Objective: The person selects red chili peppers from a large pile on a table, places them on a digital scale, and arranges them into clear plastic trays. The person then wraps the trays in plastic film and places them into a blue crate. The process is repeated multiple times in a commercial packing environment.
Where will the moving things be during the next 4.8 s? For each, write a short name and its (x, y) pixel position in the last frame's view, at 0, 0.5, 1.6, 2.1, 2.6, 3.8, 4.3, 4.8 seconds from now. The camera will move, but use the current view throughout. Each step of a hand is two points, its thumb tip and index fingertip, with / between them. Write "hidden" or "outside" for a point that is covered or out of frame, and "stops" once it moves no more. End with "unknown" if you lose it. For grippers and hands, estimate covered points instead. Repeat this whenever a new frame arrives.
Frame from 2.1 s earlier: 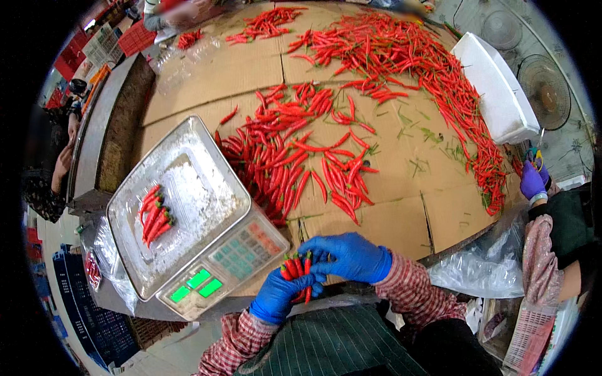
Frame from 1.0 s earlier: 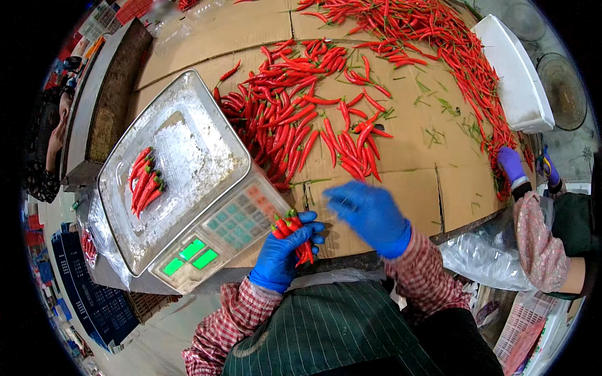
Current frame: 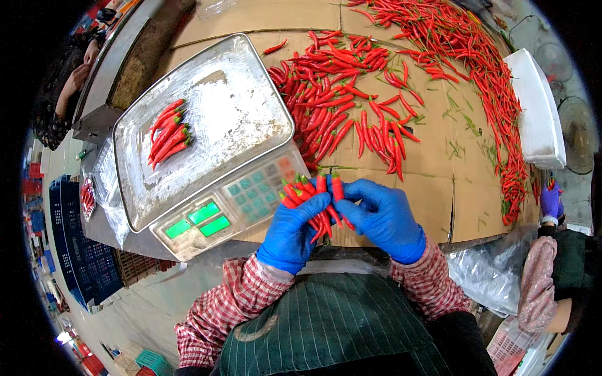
bunch of red chilies: (309, 202) (305, 205) (145, 115) (163, 121) (163, 128) hidden hidden hidden
left hand: (320, 197)/(325, 177) (320, 202)/(326, 188) (149, 119)/(152, 96) (164, 136)/(165, 102) (127, 159)/(124, 134) (345, 224)/(352, 211) (346, 201)/(351, 188) (324, 180)/(341, 173)
right hand: (343, 204)/(344, 196) (331, 210)/(333, 198) (341, 195)/(337, 187) (335, 197)/(331, 188) (372, 178)/(369, 171) (366, 145)/(376, 136) (340, 213)/(347, 195) (366, 135)/(381, 122)

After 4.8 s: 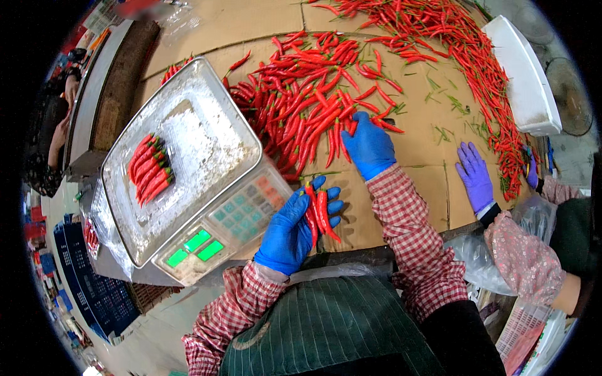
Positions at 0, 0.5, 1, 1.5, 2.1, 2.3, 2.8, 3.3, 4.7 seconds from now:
bunch of red chilies: (318, 211) (315, 219) (309, 222) (313, 211) (299, 238) (177, 225) (160, 155) (156, 161) (151, 168)
left hand: (304, 194)/(322, 182) (322, 210)/(325, 189) (316, 210)/(320, 191) (309, 203)/(319, 178) (300, 230)/(305, 197) (180, 233)/(178, 191) (153, 170)/(148, 136) (163, 186)/(136, 143) (143, 203)/(127, 188)
right hand: (345, 136)/(359, 120) (342, 211)/(344, 199) (368, 159)/(380, 146) (369, 170)/(356, 166) (326, 246)/(318, 213) (340, 217)/(333, 191) (325, 222)/(320, 204) (322, 225)/(316, 207) (323, 226)/(316, 210)

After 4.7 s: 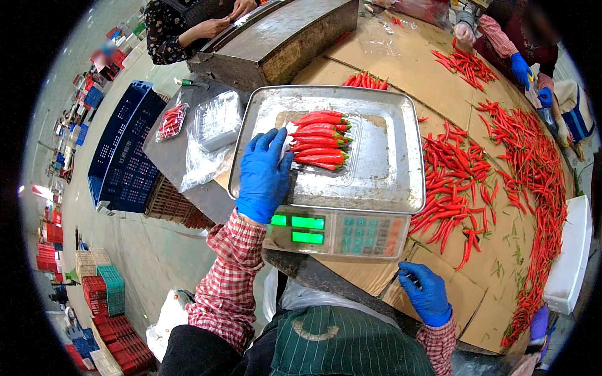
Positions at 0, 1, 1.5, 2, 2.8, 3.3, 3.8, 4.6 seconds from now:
red chili pepper: hidden (474, 243) (460, 248) (450, 246) (412, 274) (393, 289) (391, 269) hidden
red chili pepper: hidden (468, 257) (468, 257) (435, 259) (448, 281) (424, 293) (425, 270) (342, 207)
left hand: (286, 153)/(284, 129) (277, 136)/(277, 116) (380, 244)/(395, 225) (407, 282)/(416, 269) (404, 277)/(409, 272) (384, 292)/(392, 292) (382, 281)/(387, 271) (331, 228)/(350, 201)
right hand: (402, 280)/(406, 266) (433, 265)/(438, 254) (453, 253)/(459, 251) (442, 254)/(446, 258) (436, 272)/(417, 259) (424, 276)/(422, 267) (416, 267)/(418, 256) (362, 228)/(366, 212)

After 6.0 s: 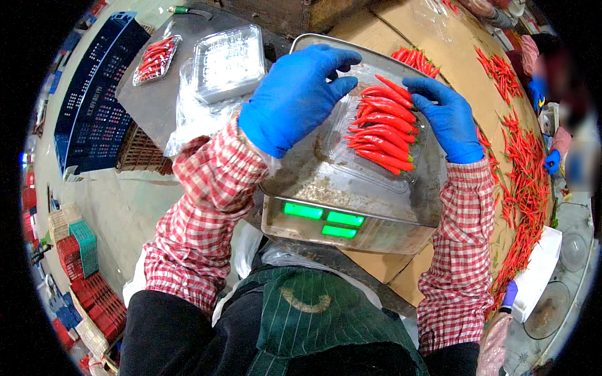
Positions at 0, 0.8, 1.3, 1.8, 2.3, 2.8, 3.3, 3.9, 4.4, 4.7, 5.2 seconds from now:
red chili pepper: hidden hidden (458, 243) (458, 256) (434, 263) (420, 225) (413, 137) (395, 129) hidden hidden hidden
red chili pepper: hidden hidden hidden (460, 244) (460, 244) hidden hidden hidden hidden (461, 249) (432, 254)
left hand: (347, 78)/(356, 58) (344, 90)/(368, 71) (349, 154)/(377, 131) (410, 269)/(420, 256) (398, 248)/(412, 238) (386, 222)/(390, 202) (322, 183)/(331, 165) (288, 158)/(301, 142) (290, 164)/(303, 147) (379, 237)/(391, 225) (401, 247)/(402, 240)
right hand: (417, 95)/(410, 84) (442, 114)/(433, 102) (457, 237)/(457, 237) (449, 255)/(440, 244) (431, 263)/(430, 251) (426, 233)/(431, 221) (424, 157)/(429, 144) (476, 214)/(479, 206) (452, 233)/(460, 229) (461, 250)/(472, 228) (436, 254)/(441, 242)

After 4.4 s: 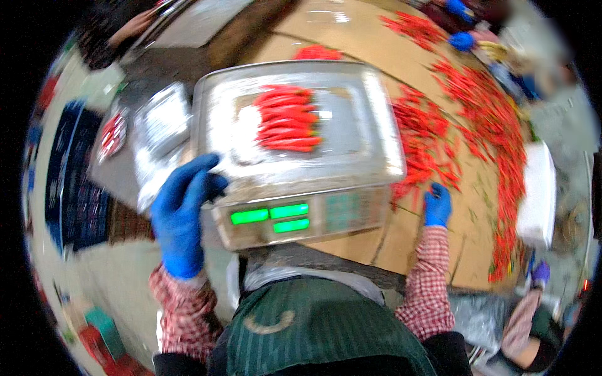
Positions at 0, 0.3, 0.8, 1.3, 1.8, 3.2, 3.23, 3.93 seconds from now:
clear plastic tray of red chilies: (287, 118) (287, 118) (287, 118) (287, 118) (287, 118) (223, 40) (221, 38) (218, 3)
red chili pepper: hidden (427, 198) (364, 205) (278, 87) (264, 101) hidden hidden hidden
left hand: (201, 174)/(211, 159) (306, 210)/(316, 196) (338, 213)/(340, 208) (256, 183)/(266, 171) (186, 141)/(199, 129) (181, 48)/(184, 41) (180, 45)/(183, 40) (147, 70)/(147, 60)
right hand: (427, 193)/(433, 186) (430, 200)/(435, 175) (385, 208)/(383, 194) (309, 100)/(309, 88) (372, 107)/(369, 97) (252, 17)/(254, 21) (248, 16)/(251, 20) (281, 18)/(281, 19)

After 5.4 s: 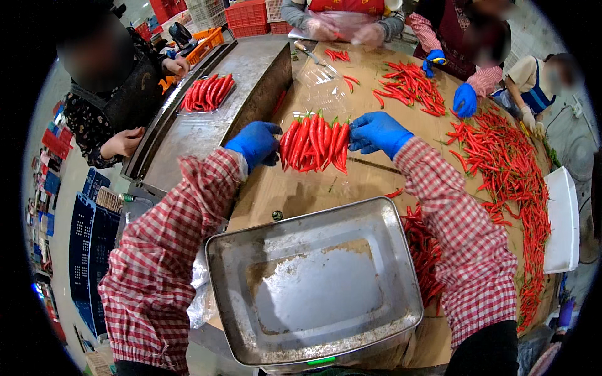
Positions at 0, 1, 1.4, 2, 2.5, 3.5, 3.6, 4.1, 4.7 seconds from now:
clear plastic tray of red chilies: (315, 144) (304, 310) (304, 310) (297, 286) (194, 170) (176, 159) stops
left hand: (282, 147)/(288, 139) (214, 240)/(226, 220) (244, 278)/(246, 255) (257, 281)/(248, 245) (164, 182)/(167, 165) (293, 363)/(300, 345) outside/(352, 367) (235, 372)/(228, 363) (208, 309)/(203, 308)
right hand: (351, 134)/(349, 136) (436, 310)/(428, 295) (396, 281)/(389, 270) (349, 275)/(348, 264) (235, 168)/(239, 170) (447, 283)/(451, 274) (436, 286)/(440, 276) (459, 274)/(457, 265) (202, 304)/(199, 296)

